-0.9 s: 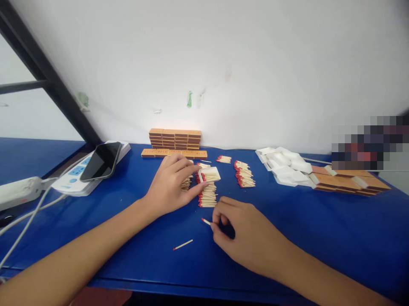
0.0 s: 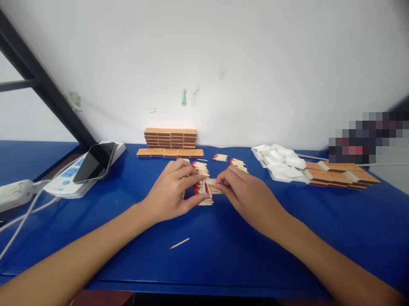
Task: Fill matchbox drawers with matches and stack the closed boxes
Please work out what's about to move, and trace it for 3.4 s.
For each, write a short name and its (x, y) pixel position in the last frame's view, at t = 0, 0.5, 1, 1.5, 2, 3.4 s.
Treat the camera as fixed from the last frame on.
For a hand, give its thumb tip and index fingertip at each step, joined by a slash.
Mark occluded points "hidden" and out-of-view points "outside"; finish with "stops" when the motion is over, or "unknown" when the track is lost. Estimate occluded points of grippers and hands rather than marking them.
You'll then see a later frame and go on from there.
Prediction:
white matchbox drawer with matches: (212, 186) (210, 187) (212, 189) (208, 177) (209, 181) (232, 214)
red-tipped match: (180, 244) (180, 244) (180, 244) (180, 247) (199, 214) hidden
left hand: (211, 197)/(209, 179) (209, 196)/(207, 181) (212, 199)/(209, 183) (207, 187)/(202, 174) (208, 191)/(204, 177) (230, 225)/(226, 206)
right hand: (219, 183)/(221, 187) (218, 198)/(207, 193) (216, 188)/(212, 186) (184, 248)/(187, 246) (202, 208)/(205, 214) (242, 212)/(252, 212)

